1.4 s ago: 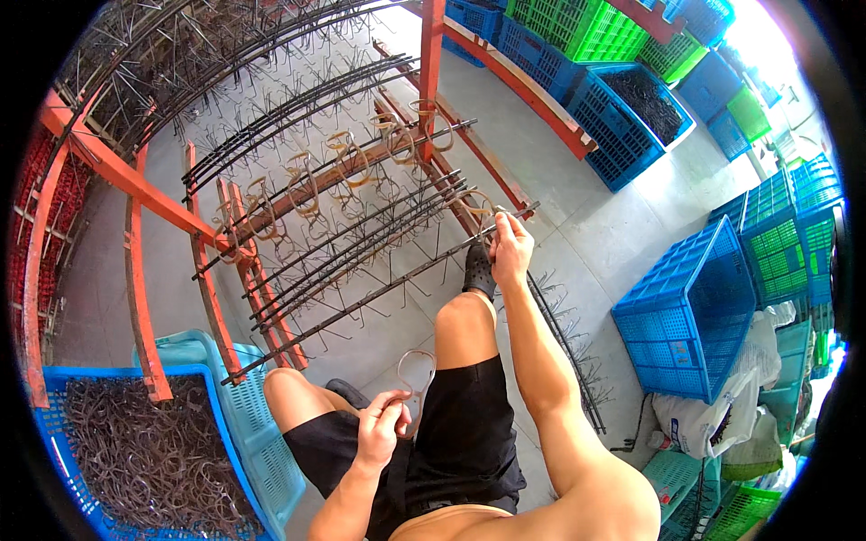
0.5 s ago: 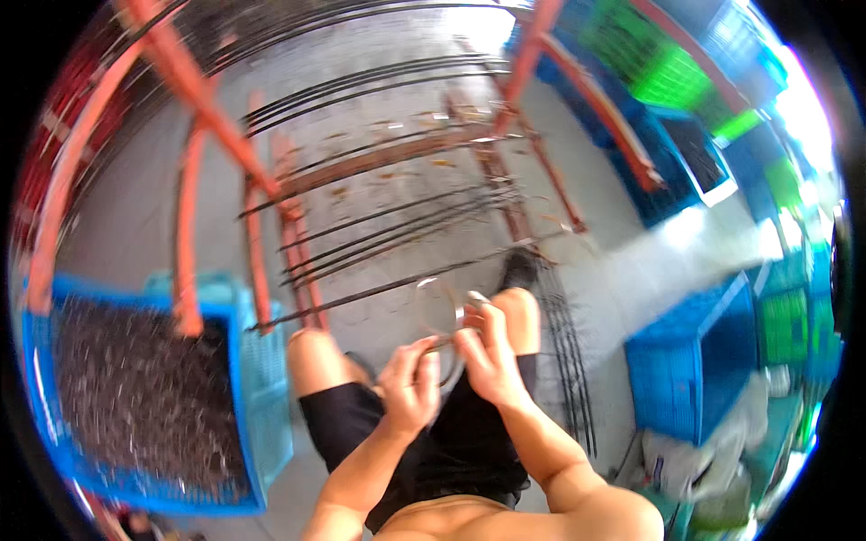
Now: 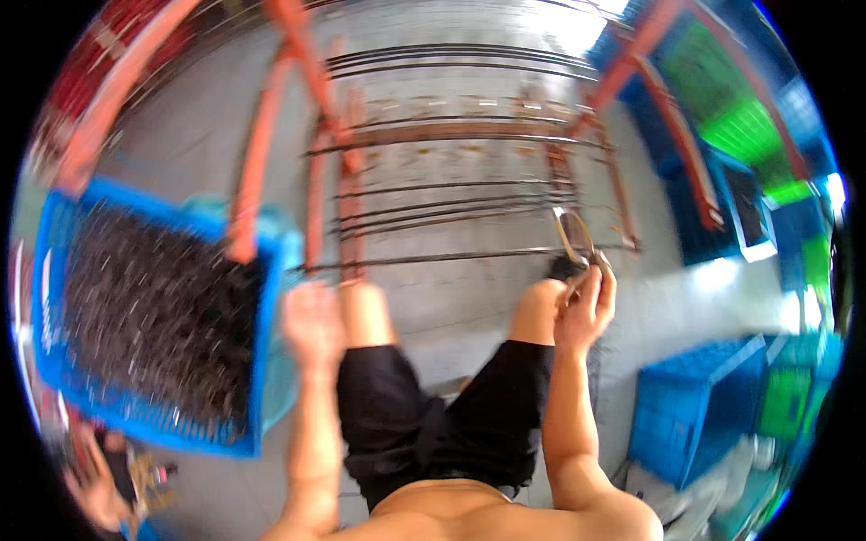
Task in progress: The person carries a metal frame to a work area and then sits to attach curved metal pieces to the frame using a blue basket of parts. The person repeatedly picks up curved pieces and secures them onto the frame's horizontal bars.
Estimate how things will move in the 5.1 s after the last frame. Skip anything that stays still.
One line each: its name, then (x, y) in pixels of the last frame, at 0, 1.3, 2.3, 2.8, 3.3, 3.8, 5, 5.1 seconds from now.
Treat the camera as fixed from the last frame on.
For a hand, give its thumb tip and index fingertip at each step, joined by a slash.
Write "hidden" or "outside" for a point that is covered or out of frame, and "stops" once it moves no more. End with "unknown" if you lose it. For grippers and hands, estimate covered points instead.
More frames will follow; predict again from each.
brown eyeglass frame: (578, 253) (568, 236) stops
brown eyeglass frame: hidden (229, 322) (453, 318) (481, 332) (539, 237) (531, 235) (523, 236) (523, 236)
brown eyeglass frame: hidden (222, 314) (436, 298) (419, 324) (412, 319) (409, 325) (422, 331) (439, 349)
left hand: (329, 298)/(325, 294) (221, 306)/(222, 302) (449, 331)/(451, 298) (446, 344)/(457, 328) (428, 324)/(418, 303) (422, 338)/(421, 321) (430, 349)/(432, 331) (437, 366)/(439, 344)
right hand: (585, 272)/(583, 258) (581, 240)/(573, 239) (469, 333)/(469, 314) (491, 348)/(509, 289) (549, 249)/(544, 250) (549, 235)/(542, 232) (510, 267)/(526, 250) (461, 319)/(466, 290)

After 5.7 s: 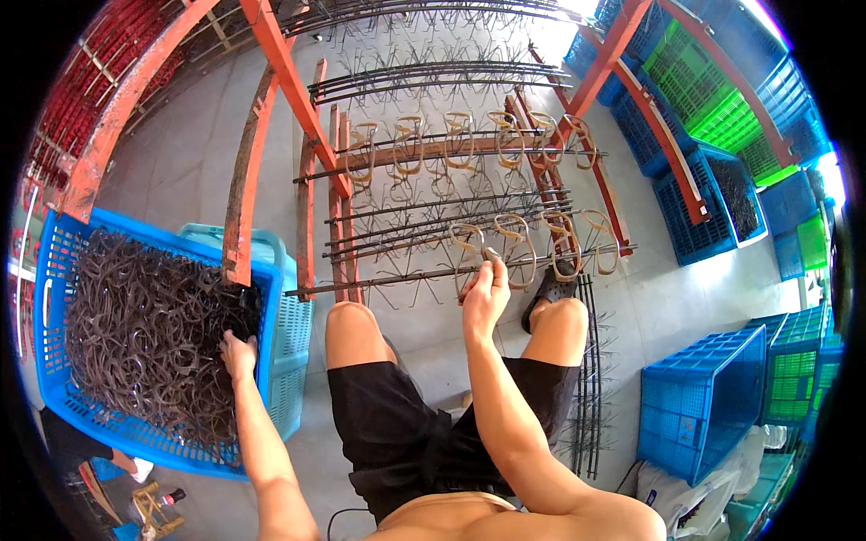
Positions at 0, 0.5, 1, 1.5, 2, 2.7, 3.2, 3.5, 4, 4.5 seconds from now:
brown eyeglass frame: (472, 257) (457, 259) (452, 257) (465, 254) stops
brown eyeglass frame: hidden hidden (242, 319) (235, 342) (387, 323) (467, 272) (465, 275) (467, 276) (469, 278) (463, 288)
left hand: (248, 336)/(230, 333) (253, 353)/(245, 347) (252, 338)/(230, 316) (245, 350)/(240, 334) (366, 334)/(372, 326) (470, 273)/(443, 241) (470, 269)/(457, 255) (468, 272)/(447, 242) (475, 268)/(450, 238) (469, 306)/(450, 281)
right hand: (486, 264)/(482, 257) (470, 263)/(465, 254) (462, 257)/(461, 254) (463, 281)/(484, 265) (405, 326)/(404, 309) (480, 254)/(471, 260) (477, 257)/(467, 263) (480, 261)/(469, 267) (485, 266)/(472, 265) (464, 280)/(465, 271)

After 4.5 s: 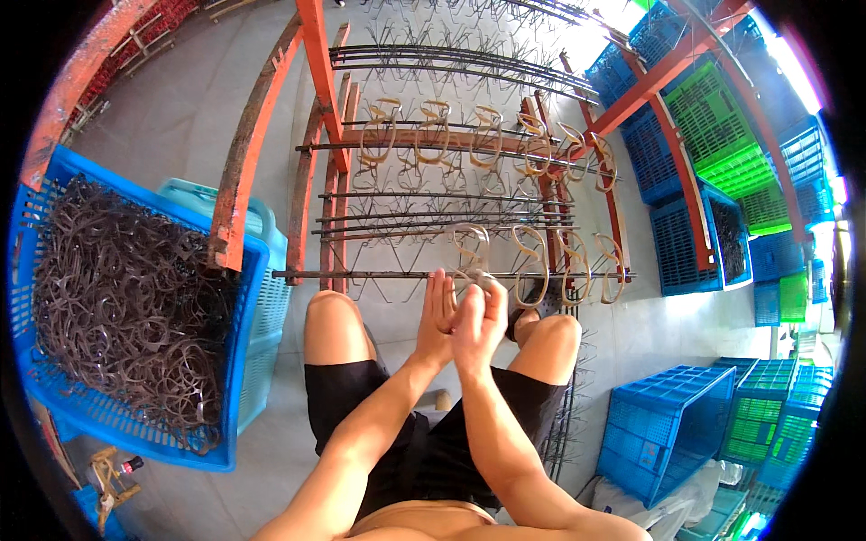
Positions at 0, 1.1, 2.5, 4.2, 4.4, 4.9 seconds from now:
brown eyeglass frame: (465, 293) (395, 263) (408, 257) (409, 265) stops
brown eyeglass frame: hidden hidden (200, 363) (356, 263) (357, 264) (348, 260)
left hand: (466, 311)/(451, 282) (221, 354)/(209, 350) (204, 362)/(181, 346) (328, 266)/(334, 262) stops
right hand: (472, 288)/(473, 277) (405, 259)/(402, 256) (421, 255)/(414, 257) (372, 273)/(370, 267) (372, 275)/(371, 268) (352, 272)/(343, 270)

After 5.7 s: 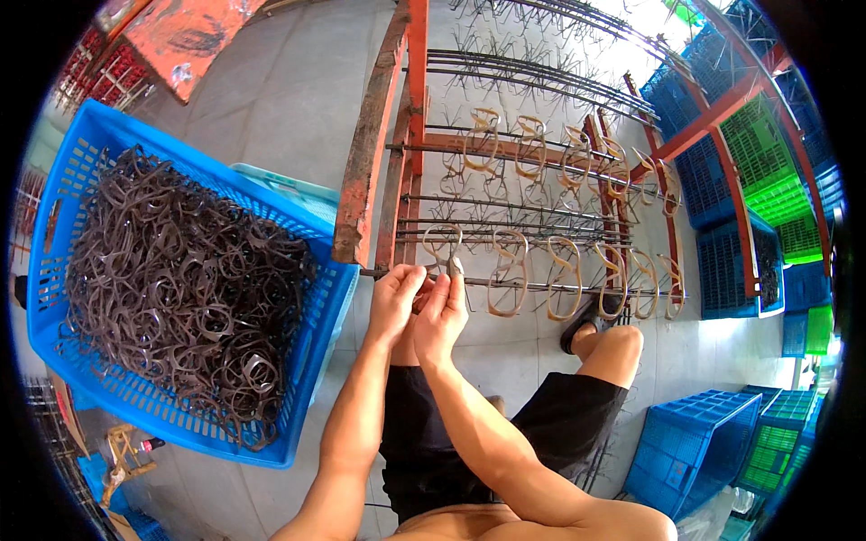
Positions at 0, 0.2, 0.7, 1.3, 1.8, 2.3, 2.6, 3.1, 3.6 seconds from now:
brown eyeglass frame: (440, 262) (439, 262) (444, 266) (444, 263) (448, 257) (446, 263) (445, 264) (448, 262) (457, 284)
left hand: (418, 266)/(426, 275) (416, 267)/(424, 278) (423, 266)/(426, 276) (429, 265)/(427, 271) (439, 265)/(437, 260) (427, 272)/(438, 274) (426, 274)/(439, 272) (432, 269)/(441, 271) (433, 297)/(416, 288)
right hand: (441, 278)/(438, 269) (441, 276)/(440, 270) (447, 276)/(444, 268) (446, 274)/(445, 266) (451, 270)/(444, 272) (450, 276)/(444, 269) (449, 274)/(440, 276) (452, 273)/(444, 280) (465, 296)/(461, 292)

